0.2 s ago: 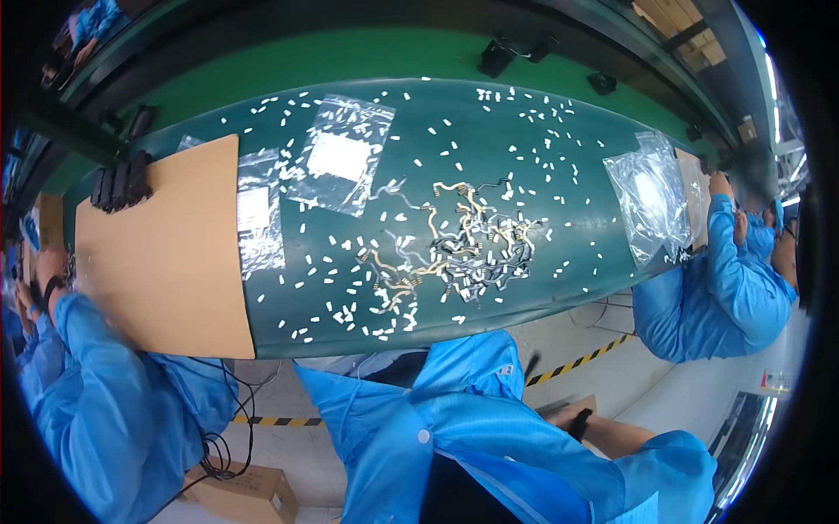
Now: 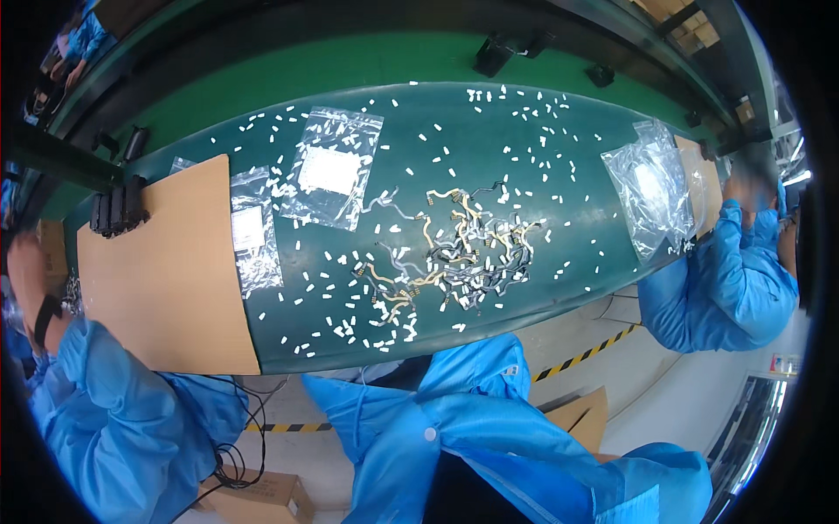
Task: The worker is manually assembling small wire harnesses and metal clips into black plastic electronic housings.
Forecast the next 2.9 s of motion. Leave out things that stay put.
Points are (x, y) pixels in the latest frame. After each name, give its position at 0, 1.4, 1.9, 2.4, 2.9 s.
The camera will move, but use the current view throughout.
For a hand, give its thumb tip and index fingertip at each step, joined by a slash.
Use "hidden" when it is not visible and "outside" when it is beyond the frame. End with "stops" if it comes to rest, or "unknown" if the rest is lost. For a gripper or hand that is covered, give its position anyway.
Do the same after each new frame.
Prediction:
black waist bag with straps and cables: hidden (580, 363) (635, 369) (681, 199) (587, 174)
left hand: (79, 216)/(81, 216) (327, 428)/(332, 415) (360, 422)/(368, 406) (325, 433)/(330, 423) unknown
right hand: (531, 432)/(536, 441) (592, 423)/(602, 412) (727, 375)/(735, 353) (761, 174)/(754, 147) (662, 222)/(647, 182)

